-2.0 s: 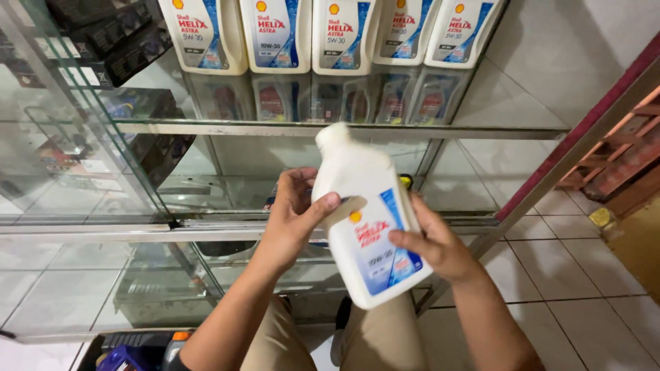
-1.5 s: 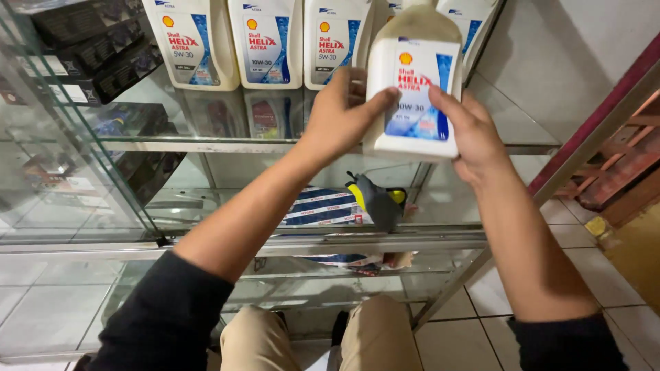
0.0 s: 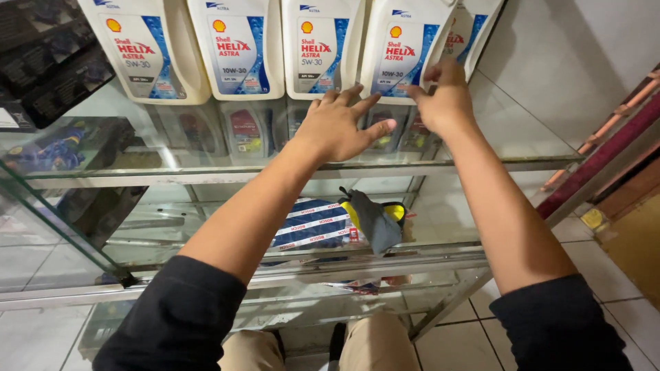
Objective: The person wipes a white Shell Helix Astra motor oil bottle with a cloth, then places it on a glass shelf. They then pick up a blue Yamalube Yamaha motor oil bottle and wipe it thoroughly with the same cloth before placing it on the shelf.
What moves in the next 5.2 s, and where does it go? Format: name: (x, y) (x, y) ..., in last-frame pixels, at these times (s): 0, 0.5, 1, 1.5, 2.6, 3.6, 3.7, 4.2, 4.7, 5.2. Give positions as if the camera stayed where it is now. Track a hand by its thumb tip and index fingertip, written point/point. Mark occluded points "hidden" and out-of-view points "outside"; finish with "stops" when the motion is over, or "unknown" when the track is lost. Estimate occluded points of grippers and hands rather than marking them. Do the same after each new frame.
white Shell Helix Astra 10W-30 oil bottle: (404, 43) (398, 44) (399, 44) (394, 76) hidden hidden hidden hidden (376, 93) (376, 93)
grey and yellow cloth: (374, 220) (374, 220) (374, 220) (374, 220) (336, 245) (270, 365) (271, 368) (310, 368) (396, 328) (471, 262)
blue Yamalube oil bottle: hidden hidden hidden hidden outside (151, 354) (153, 356) (256, 370) (350, 330) (325, 291)
left hand: (393, 127)/(377, 92) (394, 125)/(369, 88) (391, 119)/(365, 90) (386, 121)/(365, 119) outside (197, 365)/outside (194, 365)/outside outside outside/(315, 309) (321, 310)/(311, 293)
right hand: (406, 90)/(432, 75) (405, 95)/(422, 75) (404, 97)/(422, 75) (444, 70)/(450, 66) (331, 258)/(341, 237) (283, 346)/(270, 351) (284, 351)/(269, 356) outside/(294, 341) (369, 343)/(378, 300) (496, 287)/(471, 265)

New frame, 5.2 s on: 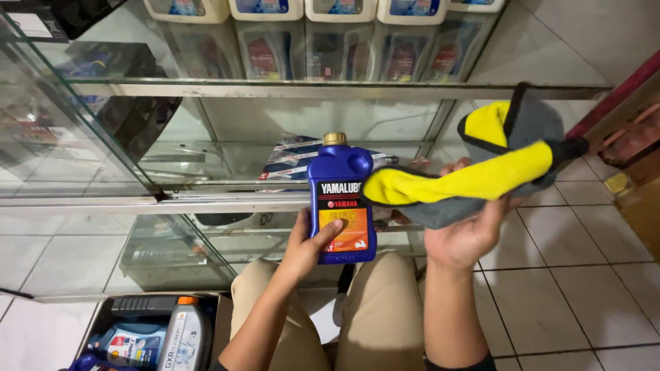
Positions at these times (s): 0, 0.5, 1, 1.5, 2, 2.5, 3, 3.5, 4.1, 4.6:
grey and yellow cloth: (485, 170) (306, 193) (311, 144) (367, 153) (362, 145) (371, 145) (325, 133) (375, 211) (394, 236) (370, 237)
blue Yamalube oil bottle: (341, 203) (343, 196) (337, 198) (334, 192) (337, 193) (335, 195) (333, 197) (325, 200) (332, 214) (310, 210)
left hand: (337, 222)/(328, 210) (346, 242)/(334, 207) (350, 236)/(324, 208) (346, 234)/(320, 206) (347, 238)/(321, 207) (346, 237)/(322, 206) (344, 238)/(322, 204) (341, 243)/(317, 209) (288, 238)/(293, 204) (303, 232)/(296, 206)
right hand: (505, 192)/(485, 174) (316, 226)/(306, 181) (309, 173)/(314, 146) (363, 173)/(375, 155) (357, 150)/(361, 131) (363, 147)/(376, 139) (330, 147)/(323, 128) (365, 238)/(370, 218) (379, 252)/(378, 220) (351, 259)/(374, 228)

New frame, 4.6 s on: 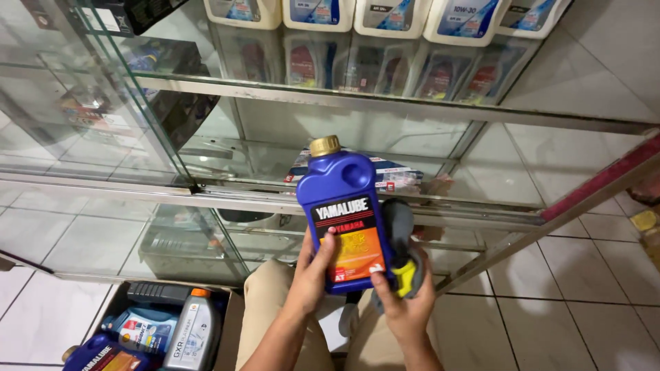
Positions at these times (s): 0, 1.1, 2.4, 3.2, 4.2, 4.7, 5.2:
grey and yellow cloth: (400, 253) (407, 208) (394, 203) (370, 212) (396, 289) (386, 265) (392, 260)
blue Yamalube oil bottle: (344, 220) (358, 246) (343, 234) (351, 238) (353, 229) (338, 236) (330, 236)
left hand: (334, 241)/(326, 213) (356, 268)/(337, 241) (339, 253)/(318, 229) (357, 269)/(330, 230) (346, 253)/(340, 237) (342, 243)/(343, 230) (328, 254)/(348, 242)
right hand: (378, 272)/(403, 243) (393, 231)/(401, 210) (386, 227)/(398, 203) (344, 230)/(355, 209) (367, 279)/(378, 252) (354, 290)/(405, 265) (379, 304)/(399, 268)

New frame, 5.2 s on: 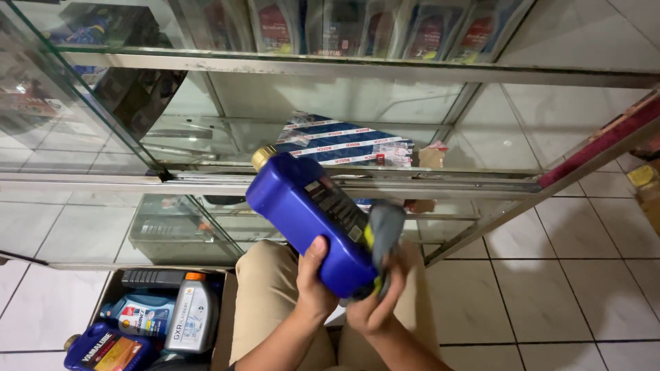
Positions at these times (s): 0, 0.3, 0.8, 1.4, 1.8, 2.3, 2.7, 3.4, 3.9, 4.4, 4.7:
grey and yellow cloth: (382, 245) (333, 256) (365, 255) (342, 222) (364, 208) (359, 247) (379, 205) (401, 208) (364, 290) (410, 285) (406, 290)
blue Yamalube oil bottle: (315, 222) (292, 221) (321, 239) (327, 234) (321, 236) (342, 239) (349, 249) (356, 250) (344, 201) (372, 203) (345, 217)
left hand: (312, 242)/(335, 225) (299, 249)/(313, 230) (318, 285)/(330, 233) (310, 257)/(332, 236) (308, 256)/(326, 228) (338, 261)/(343, 217) (361, 284)/(328, 210) (357, 287)/(339, 211) (369, 242)/(290, 175) (366, 256)/(329, 191) (358, 277)/(338, 210)
right hand: (369, 292)/(390, 253) (330, 295)/(336, 260) (373, 232)/(362, 212) (345, 268)/(335, 224) (353, 234)/(359, 199) (383, 264)/(373, 252) (377, 222)/(372, 208) (404, 221)/(402, 196) (342, 289)/(368, 252) (408, 276)/(404, 231) (401, 285)/(399, 234)

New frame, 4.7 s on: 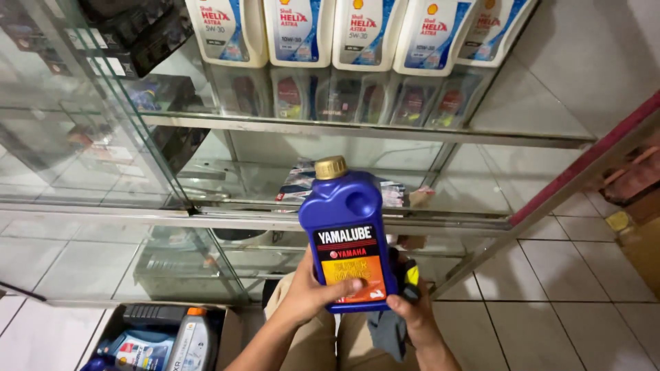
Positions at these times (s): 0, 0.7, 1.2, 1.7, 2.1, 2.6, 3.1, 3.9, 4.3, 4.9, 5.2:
grey and yellow cloth: (397, 304) (348, 196) (317, 207) (368, 246) (400, 199) (344, 215) (386, 195) (368, 196) (351, 192) (373, 197) (356, 231)
blue Yamalube oil bottle: (346, 239) (334, 249) (343, 230) (325, 205) (348, 223) (343, 211) (336, 209) (337, 229) (340, 233) (342, 235) (343, 228)
left hand: (356, 286)/(341, 232) (344, 281)/(325, 235) (331, 271)/(320, 232) (337, 241)/(312, 205) (352, 256)/(331, 218) (323, 221)/(321, 207) (321, 218)/(320, 206) (329, 236)/(324, 219) (339, 247)/(327, 227) (340, 241)/(328, 228) (328, 233)/(329, 222)
right hand: (392, 298)/(391, 257) (343, 198)/(335, 186) (309, 259)/(302, 235) (342, 249)/(352, 212) (392, 198)/(379, 193) (330, 261)/(330, 229) (381, 210)/(377, 208) (370, 227)/(360, 204) (361, 231)/(342, 205) (365, 216)/(369, 191) (350, 276)/(349, 239)

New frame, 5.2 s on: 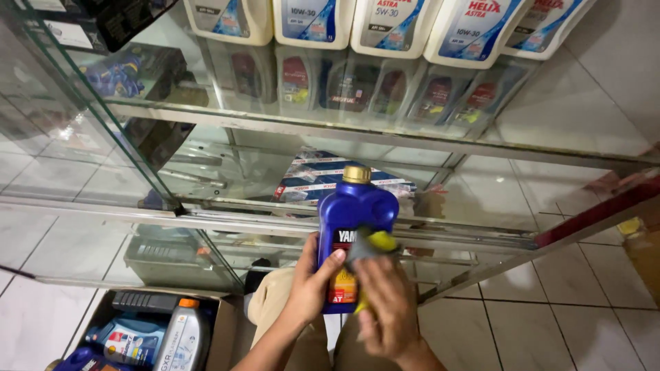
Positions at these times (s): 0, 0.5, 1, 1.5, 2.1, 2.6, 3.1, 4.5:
grey and yellow cloth: (371, 253) (397, 223) (367, 310) (419, 259) (417, 211) (400, 198) (332, 234) (389, 239)
blue Yamalube oil bottle: (354, 244) (353, 245) (338, 241) (352, 238) (354, 230) (348, 239) (377, 244) (374, 232)
left hand: (336, 251)/(337, 235) (343, 253)/(336, 233) (331, 276)/(329, 246) (301, 248)/(283, 209) (336, 258)/(317, 230) (343, 279)/(312, 236) (349, 291)/(323, 245) (347, 267)/(326, 234)
right hand: (363, 308)/(363, 262) (385, 249)/(400, 216) (399, 279)/(378, 261) (418, 237)/(416, 209) (396, 234)/(407, 208) (397, 202)/(395, 187) (330, 274)/(326, 238) (380, 278)/(384, 246)

